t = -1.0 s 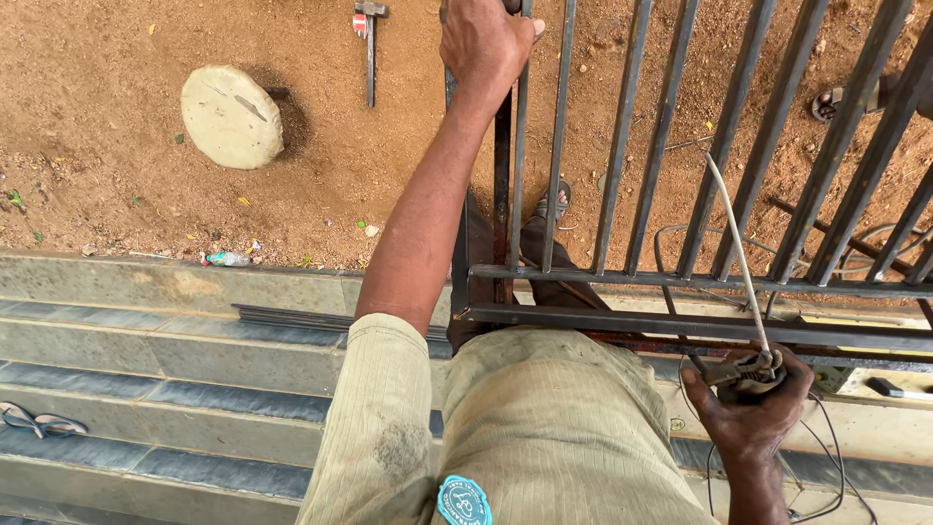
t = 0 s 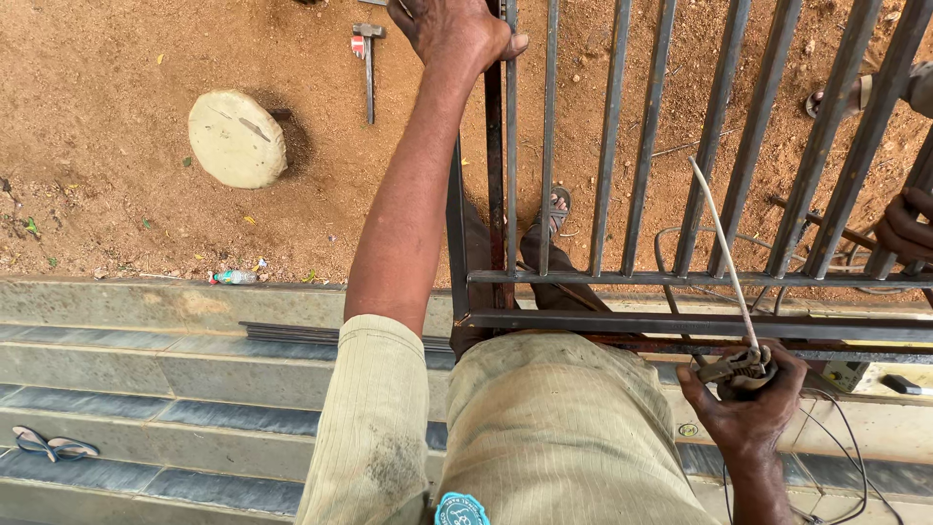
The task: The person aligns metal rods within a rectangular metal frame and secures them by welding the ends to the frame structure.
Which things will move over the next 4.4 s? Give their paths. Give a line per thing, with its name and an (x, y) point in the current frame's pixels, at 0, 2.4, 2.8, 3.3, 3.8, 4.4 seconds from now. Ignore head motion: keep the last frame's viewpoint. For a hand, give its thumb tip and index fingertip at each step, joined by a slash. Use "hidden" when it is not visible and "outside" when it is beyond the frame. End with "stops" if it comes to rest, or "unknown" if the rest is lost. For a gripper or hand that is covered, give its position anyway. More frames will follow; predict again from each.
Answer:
barred metal grille panel: (714, 131) (755, 149) (726, 105) (702, 91) stops
left hand: (522, 42)/(481, 2) (521, 32)/(492, 3) (527, 38)/outside (525, 37)/outside stops
right hand: (684, 373)/(761, 348) (666, 352)/(675, 361) (538, 105)/(550, 92) (517, 9)/(535, 11) (519, 10)/(532, 14) (512, 10)/(527, 13)

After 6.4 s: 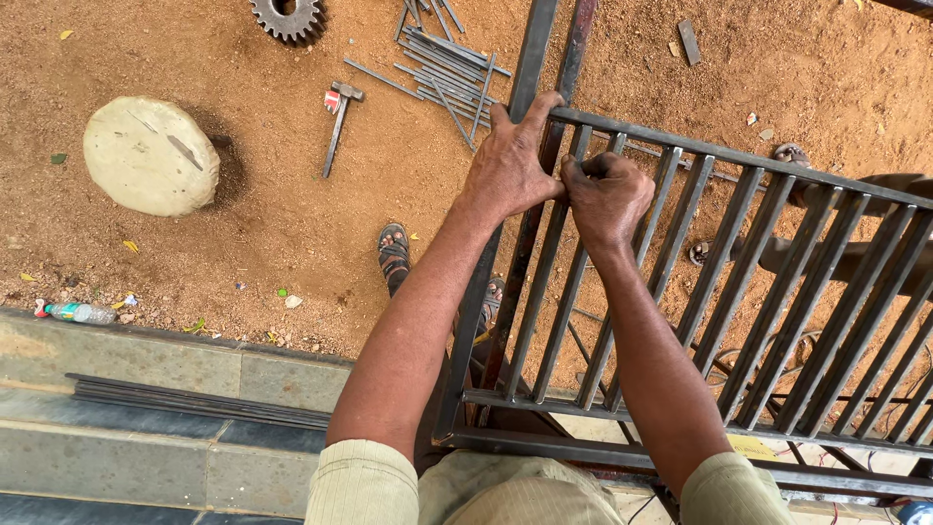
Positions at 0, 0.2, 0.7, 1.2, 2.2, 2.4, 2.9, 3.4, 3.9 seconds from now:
left hand: (568, 184)/(557, 94) (567, 184)/(556, 94) (572, 186)/(559, 94) (572, 191)/(560, 95) (577, 193)/(560, 94) (578, 184)/(556, 95) (590, 177)/(563, 92) (588, 171)/(578, 87) (582, 170)/(576, 90)
right hand: (573, 159)/(581, 170) (572, 159)/(580, 170) (573, 160)/(582, 170) (568, 160)/(582, 168) (568, 162)/(581, 170) (575, 160)/(581, 170) (591, 171)/(585, 169) (593, 167)/(589, 164) (567, 161)/(583, 162)

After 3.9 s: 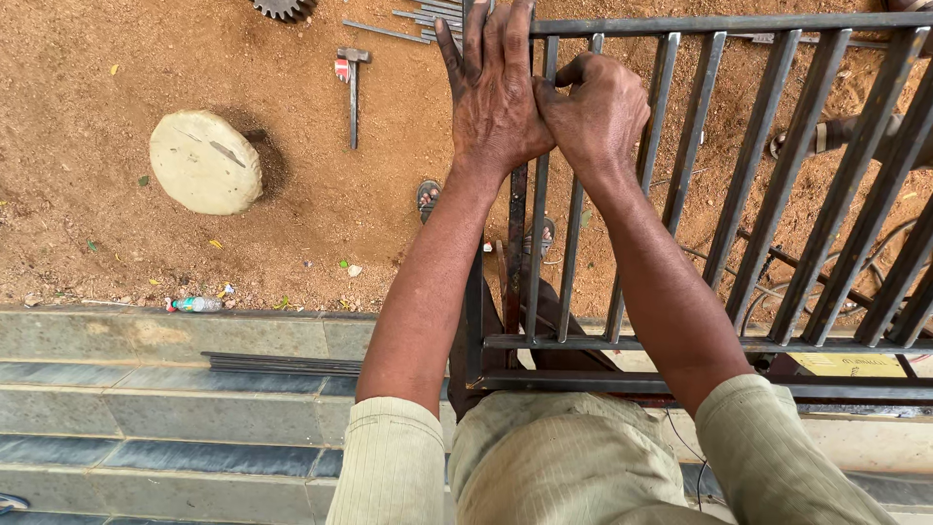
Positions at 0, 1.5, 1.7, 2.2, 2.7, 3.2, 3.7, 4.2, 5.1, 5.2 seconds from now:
left hand: (558, 89)/outside (569, 92)/(535, 50) (565, 94)/(533, 69) (566, 100)/(536, 79) (566, 100)/(534, 80) (562, 106)/(533, 80) (558, 110)/(534, 76) stops
right hand: (543, 83)/(563, 78) (541, 86)/(559, 87) (542, 86)/(560, 87) (539, 87)/(556, 86) (538, 87)/(560, 85) (595, 50)/(592, 19) (609, 37)/outside (599, 46)/outside (593, 50)/outside (592, 50)/outside

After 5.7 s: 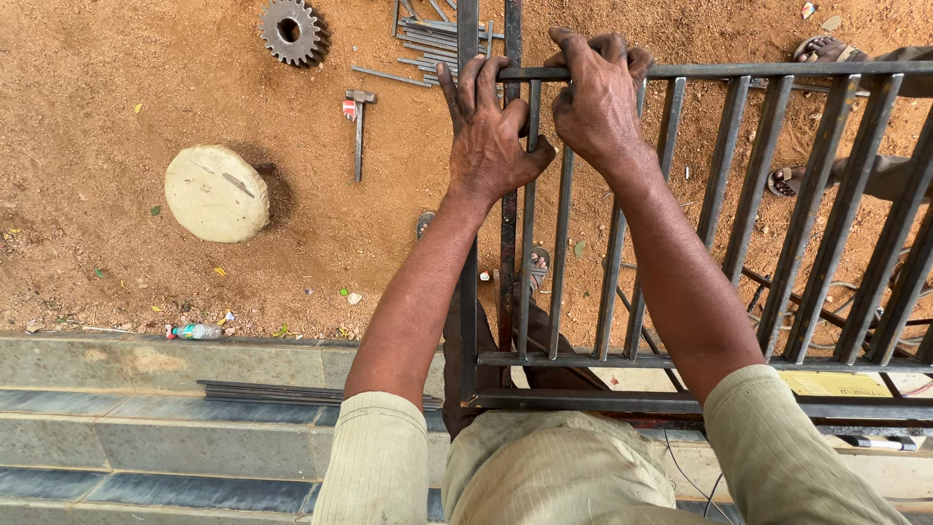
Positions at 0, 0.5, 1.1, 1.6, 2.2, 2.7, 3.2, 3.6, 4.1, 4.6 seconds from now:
welding electrode holder with rod: hidden hidden hidden (730, 449) (733, 446) (815, 475) (821, 408) (678, 263) (638, 253) (638, 254)
right hand: (571, 95)/(556, 31) (573, 98)/(554, 31) (610, 169)/(630, 122) (648, 427)/(660, 420) (703, 423)/(714, 422) (796, 467)/(805, 465) (757, 424)/(802, 380) (617, 282)/(710, 220) (588, 273)/(661, 203) (589, 276)/(656, 207)

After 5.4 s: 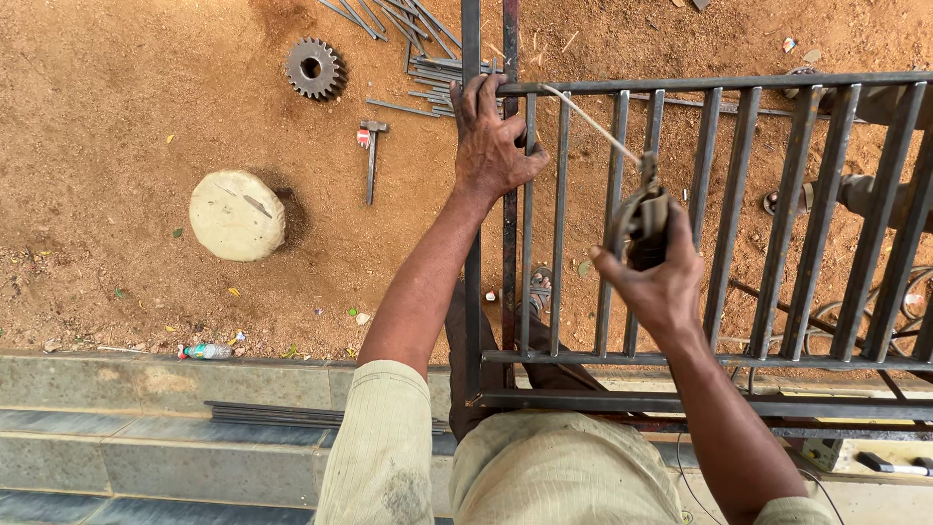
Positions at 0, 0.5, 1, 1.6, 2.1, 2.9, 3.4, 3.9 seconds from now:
welding electrode holder with rod: (644, 222) (622, 237) (618, 238) stops
right hand: (599, 249)/(655, 203) (586, 267)/(644, 207) (580, 270)/(634, 208) stops

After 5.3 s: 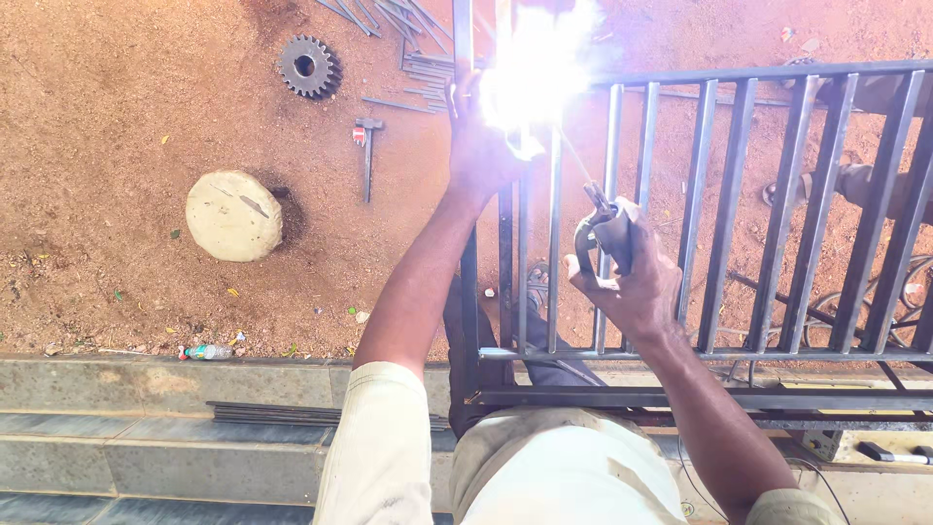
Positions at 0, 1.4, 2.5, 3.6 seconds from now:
welding electrode holder with rod: (608, 233) (714, 279) (811, 405) (786, 444)
barred metal grille panel: (691, 216) (729, 220) (730, 214) (787, 251)
left hand: (532, 147)/(509, 140) (530, 147)/(507, 138) (525, 290)/(508, 296) (533, 335)/(511, 325)
right hand: (572, 262)/(620, 203) (655, 293)/(734, 253) (746, 402)/(821, 394) (742, 418)/(819, 464)

